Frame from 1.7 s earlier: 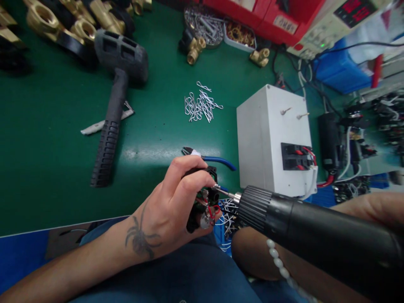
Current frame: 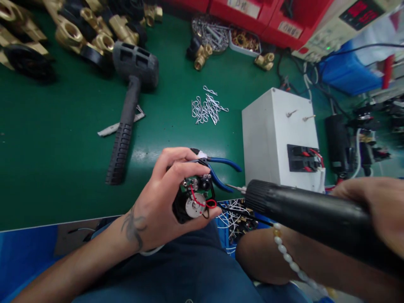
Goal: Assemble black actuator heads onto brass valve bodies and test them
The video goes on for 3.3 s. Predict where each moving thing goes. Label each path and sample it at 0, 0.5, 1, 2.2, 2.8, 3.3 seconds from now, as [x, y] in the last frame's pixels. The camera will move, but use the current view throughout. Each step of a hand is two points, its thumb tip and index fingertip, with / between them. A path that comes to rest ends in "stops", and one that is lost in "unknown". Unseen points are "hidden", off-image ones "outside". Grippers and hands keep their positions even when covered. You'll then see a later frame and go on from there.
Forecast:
black actuator on brass valve with white cable: [194, 195] [192, 193] [195, 193] [206, 201] [209, 200] [210, 198]
black electric screwdriver: hidden [323, 204] hidden hidden hidden [314, 95]
left hand: [212, 200]/[210, 173] [208, 197]/[207, 172] [211, 198]/[209, 173] [214, 201]/[212, 186] [211, 204]/[217, 186] [214, 203]/[218, 187]

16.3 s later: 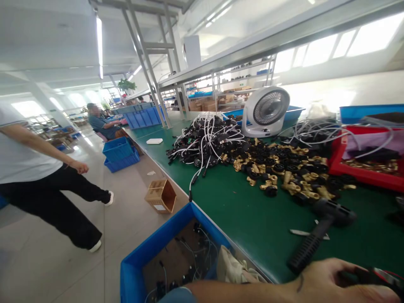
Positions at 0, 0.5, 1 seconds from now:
black actuator on brass valve with white cable: [376, 280] [366, 274] outside
left hand: [395, 302]/[388, 282] [382, 287]/[389, 279] [390, 289]/[385, 291]

